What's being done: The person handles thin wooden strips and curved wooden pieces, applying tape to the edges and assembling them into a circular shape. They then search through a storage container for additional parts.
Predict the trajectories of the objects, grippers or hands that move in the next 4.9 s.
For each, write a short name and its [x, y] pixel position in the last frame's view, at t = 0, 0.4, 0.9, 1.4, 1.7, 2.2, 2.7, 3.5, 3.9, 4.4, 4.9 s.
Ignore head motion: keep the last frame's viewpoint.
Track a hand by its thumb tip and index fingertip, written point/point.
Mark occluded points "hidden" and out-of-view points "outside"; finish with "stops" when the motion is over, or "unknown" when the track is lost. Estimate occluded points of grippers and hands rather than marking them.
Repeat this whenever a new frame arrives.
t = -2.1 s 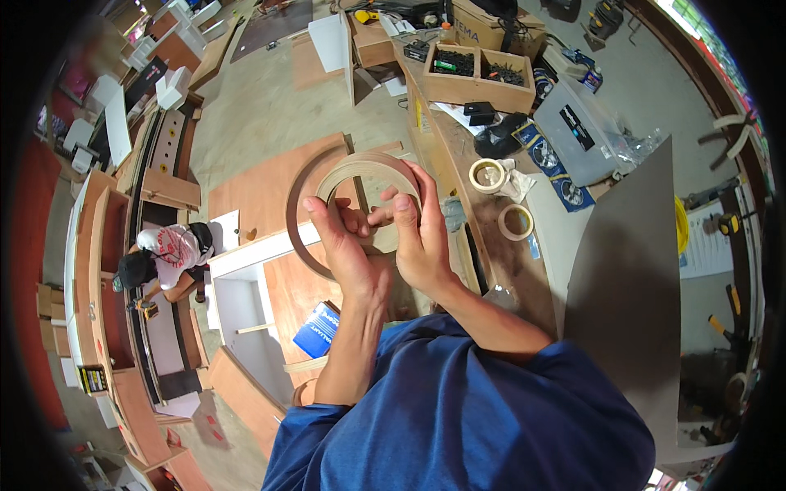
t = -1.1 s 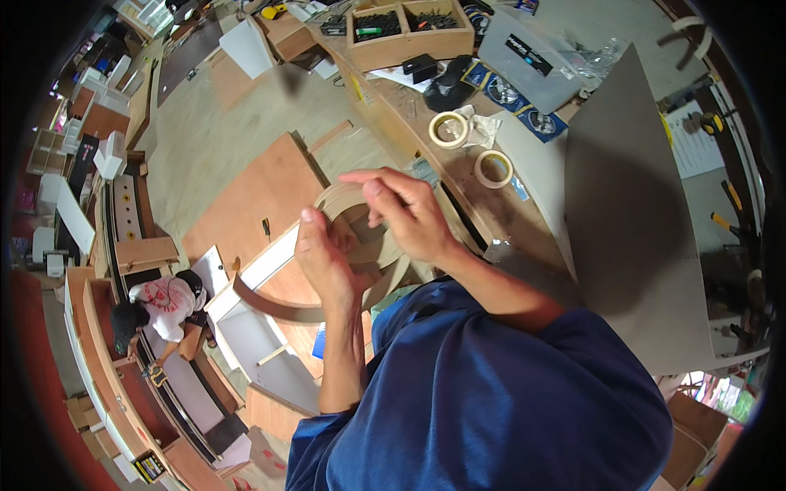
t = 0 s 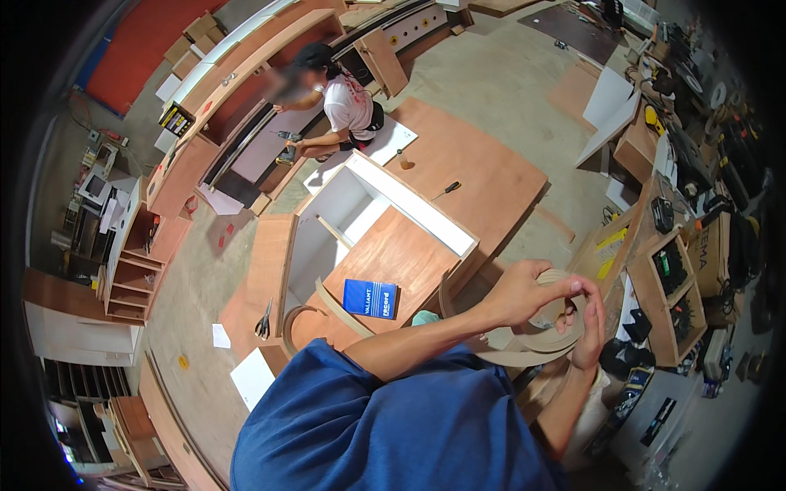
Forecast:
coil of wood veneer edge banding: [544, 313] [561, 271] [542, 296] [567, 348] [589, 339] [593, 319] [587, 332] [617, 366] [610, 350] [582, 362] [520, 386]
left hand: [578, 283]/[558, 297] [554, 225]/[552, 254] [541, 244]/[538, 270] [587, 307]/[565, 320] [593, 301]/[585, 324] [602, 296]/[589, 303] [584, 300]/[574, 317] [577, 384]/[611, 348] [598, 349]/[604, 326] [579, 360]/[583, 338] [548, 340]/[536, 349]
right hand: [592, 302]/[575, 278] [600, 286]/[596, 260] [578, 290]/[574, 271] [599, 351]/[597, 329] [605, 378]/[608, 353] [614, 356]/[614, 349] [585, 348]/[599, 344] [623, 377]/[603, 378] [609, 362]/[601, 350] [582, 370]/[604, 365] [524, 391]/[535, 382]

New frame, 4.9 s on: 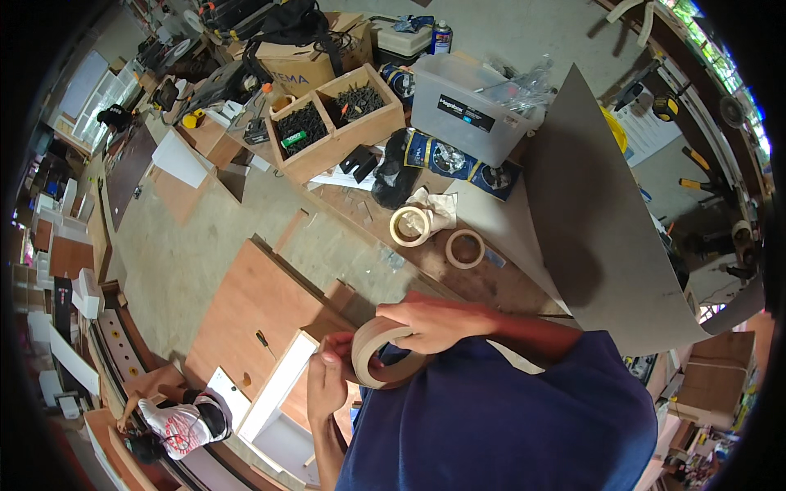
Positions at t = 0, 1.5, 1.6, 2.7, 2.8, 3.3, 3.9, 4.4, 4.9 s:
coil of wood veneer edge banding: [391, 354] [398, 367] [394, 372] [383, 356] [378, 346] [325, 367] [342, 367] [351, 341] [335, 339]
roll of masking tape: [410, 226] [410, 226] [410, 226] [410, 226] [410, 226] [410, 226] [411, 225] [421, 222] [413, 261]
left hand: [325, 351]/[355, 333] [376, 358]/[398, 361] [373, 356]/[398, 367] [347, 360]/[368, 375] [348, 344]/[365, 359] [311, 358]/[325, 366] [338, 357]/[347, 367] [357, 341]/[362, 350] [344, 339]/[348, 344]
right hand: [399, 343]/[392, 329] [399, 357]/[392, 339] [390, 371]/[383, 343] [382, 361]/[365, 340] [381, 333]/[366, 304] [460, 240]/[456, 234] [431, 209]/[430, 203] [444, 202]/[441, 197] [440, 238]/[439, 234]

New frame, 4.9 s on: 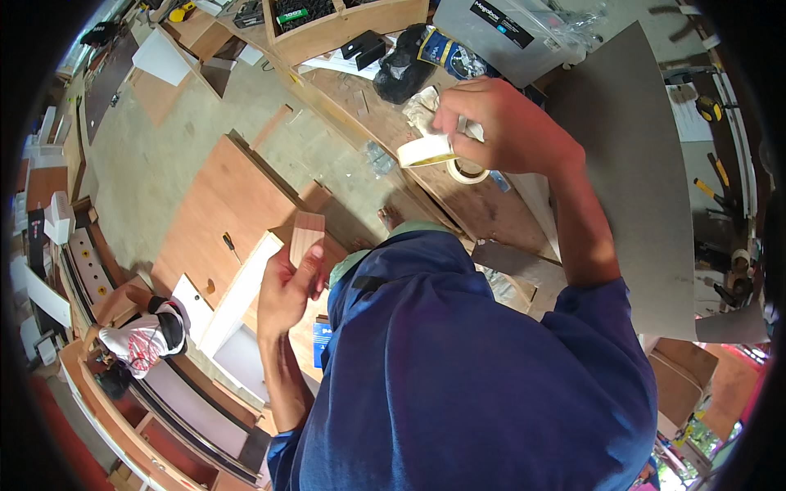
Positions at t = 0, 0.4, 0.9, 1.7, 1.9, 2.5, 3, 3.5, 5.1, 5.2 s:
coil of wood veneer edge banding: [307, 243] [283, 230] [279, 263] [285, 271] [286, 277] [292, 285] [293, 296] [257, 284] [308, 264] [310, 266]
roll of masking tape: [429, 151] [382, 249] [364, 273] [367, 295] [372, 298] [383, 294] [372, 299] [366, 278] [361, 265] [362, 265]
left hand: [318, 243]/[323, 250] [308, 241]/[304, 258] [331, 278]/[301, 277] [341, 301]/[315, 313] [337, 304]/[316, 311] [338, 310]/[317, 274] [345, 314]/[319, 300] [312, 286]/[286, 280] [306, 273]/[310, 275] [299, 273]/[312, 276]
right hand: [461, 134]/[462, 128] [395, 201]/[399, 187] [336, 257]/[331, 251] [318, 273]/[313, 262] [325, 275]/[315, 265] [324, 263]/[308, 235] [332, 295]/[294, 251] [344, 294]/[347, 275] [328, 267]/[362, 281] [328, 269]/[361, 279]

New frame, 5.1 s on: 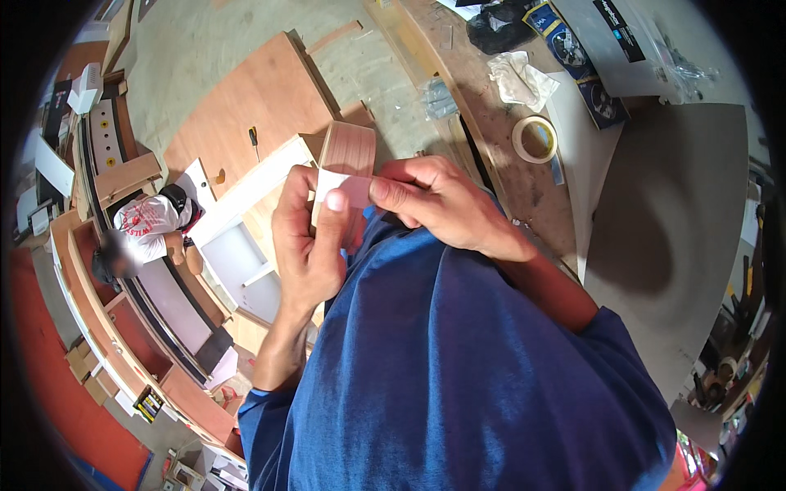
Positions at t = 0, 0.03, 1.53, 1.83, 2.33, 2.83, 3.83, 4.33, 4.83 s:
coil of wood veneer edge banding: [344, 174] [345, 177] [305, 157] [307, 146] [276, 135] [276, 135] [294, 215] [318, 268] [340, 299]
roll of masking tape: [411, 196] [412, 196] [438, 156] [469, 132] [512, 110] [552, 92] stops
left hand: [339, 184]/[341, 188] [330, 180]/[343, 189] [312, 157]/[292, 156] [309, 157]/[284, 155] [238, 116]/[258, 117] [264, 121]/[261, 125] [269, 281]/[284, 186] [296, 282]/[335, 265] [353, 315]/[369, 300]
right hand: [367, 185]/[396, 215] [366, 187]/[396, 213] [418, 147]/[447, 166] [455, 117]/[471, 138] [496, 82]/[509, 63] [297, 127]/[297, 114] [289, 198]/[227, 176] [307, 234]/[292, 242] [348, 198]/[359, 188]

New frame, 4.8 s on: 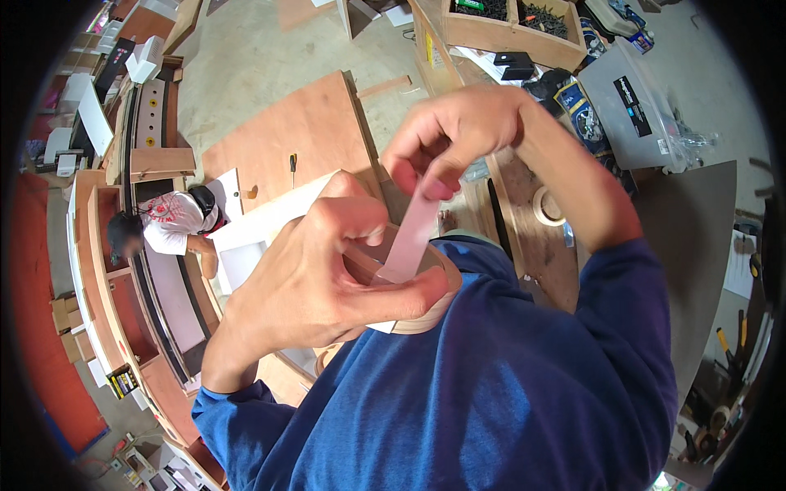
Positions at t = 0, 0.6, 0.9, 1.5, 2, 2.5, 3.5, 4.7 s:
coil of wood veneer edge banding: [399, 280] [383, 240] [395, 250] [378, 197] [386, 175] [392, 172] [396, 148] [411, 209]
left hand: [401, 300]/[427, 277] [392, 282]/[414, 264] [397, 286]/[417, 238] [396, 221]/[356, 160] [413, 208]/[414, 175] [374, 138]/[418, 169] [360, 148]/[402, 160] [413, 222]/[402, 234]
right hand: [424, 203]/[426, 203] [384, 166]/[395, 179] [383, 152]/[397, 161] [389, 174]/[386, 151] [436, 211]/[433, 196] [445, 200]/[449, 192] [390, 169]/[403, 181] [427, 199]/[426, 215]

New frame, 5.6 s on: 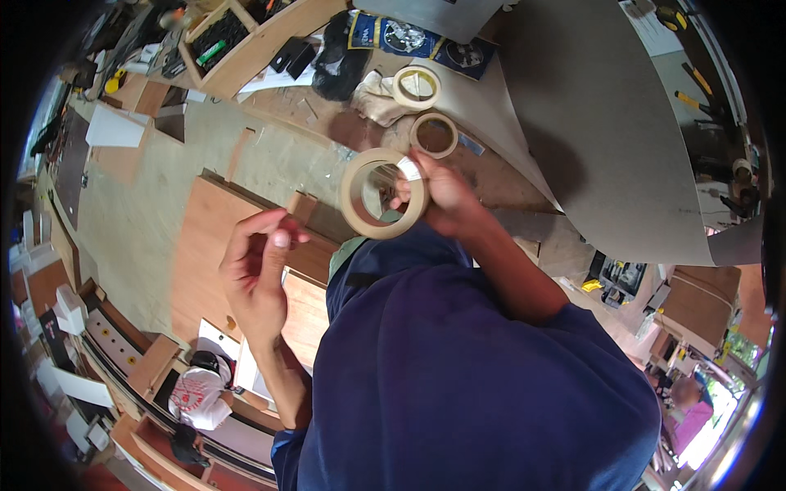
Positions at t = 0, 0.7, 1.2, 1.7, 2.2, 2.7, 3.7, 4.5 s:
coil of wood veneer edge banding: [383, 193] [490, 100] [485, 93] [485, 93] [485, 93] [485, 93] [485, 93] hidden
left hand: [286, 233]/[286, 213] [362, 196]/[358, 180] [334, 191]/[331, 198] [310, 179]/[317, 208] [276, 167]/[275, 190] [229, 187]/[230, 197] [217, 168]/[216, 163] [328, 121]/[336, 101]
right hand: [418, 147]/[399, 167] [486, 131]/[488, 113] [391, 111]/[404, 109] [351, 186]/[372, 204] [308, 182]/[315, 195] [217, 191]/[220, 210] [291, 282]/[299, 298] [299, 279]/[309, 306]

